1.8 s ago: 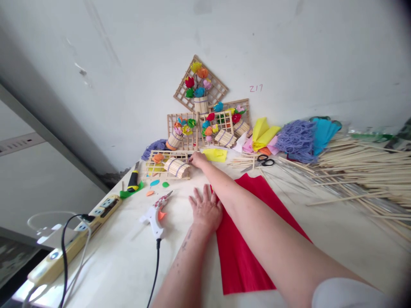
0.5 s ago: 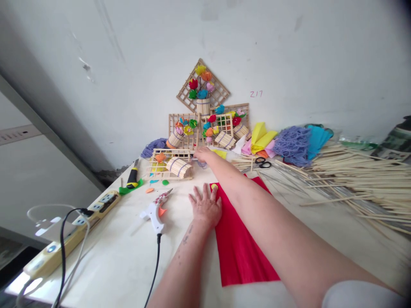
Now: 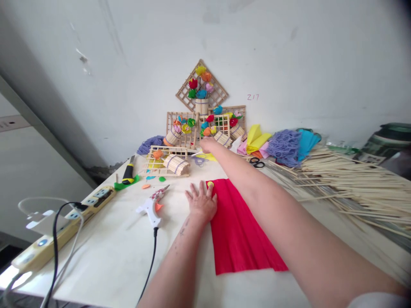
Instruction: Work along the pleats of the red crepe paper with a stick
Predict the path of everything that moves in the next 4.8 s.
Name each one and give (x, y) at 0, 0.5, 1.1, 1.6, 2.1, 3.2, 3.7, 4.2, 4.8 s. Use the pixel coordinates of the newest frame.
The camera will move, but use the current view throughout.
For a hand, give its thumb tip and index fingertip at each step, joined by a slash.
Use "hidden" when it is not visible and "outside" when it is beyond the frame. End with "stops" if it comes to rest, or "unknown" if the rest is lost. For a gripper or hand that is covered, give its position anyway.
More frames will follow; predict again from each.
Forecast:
white pen-like stick: (198, 153) (218, 144) (230, 170) (230, 169) (230, 168) (227, 170) (225, 171) (223, 172) (221, 172)
small yellow petal template: hidden (209, 184) (210, 183) (212, 184) (214, 186) (217, 187) (216, 187) (217, 188) hidden
right hand: (202, 150)/(199, 147) (212, 156)/(213, 155) (220, 173)/(219, 172) unknown

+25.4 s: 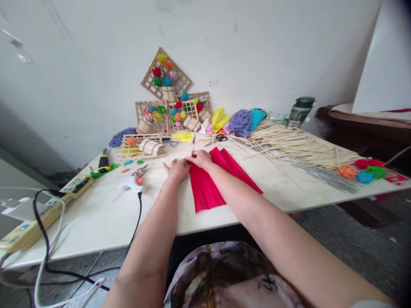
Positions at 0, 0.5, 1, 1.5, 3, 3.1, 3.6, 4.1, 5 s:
white pen-like stick: (193, 146) (192, 146) (193, 146) (193, 147) (195, 145) (198, 145) (203, 145) (203, 147) (201, 143)
left hand: (189, 165)/(189, 160) (189, 165)/(188, 161) (190, 165)/(189, 160) (189, 166)/(186, 159) (190, 165)/(187, 158) (190, 165)/(188, 158) (192, 165)/(193, 162) (202, 168)/(199, 164) (202, 168)/(196, 162)
right hand: (186, 157)/(190, 157) (186, 158)/(190, 158) (187, 157)/(190, 158) (185, 157)/(190, 158) (188, 154)/(191, 155) (190, 151)/(193, 153) (195, 147)/(197, 150) (198, 149)/(196, 146) (191, 150)/(195, 153)

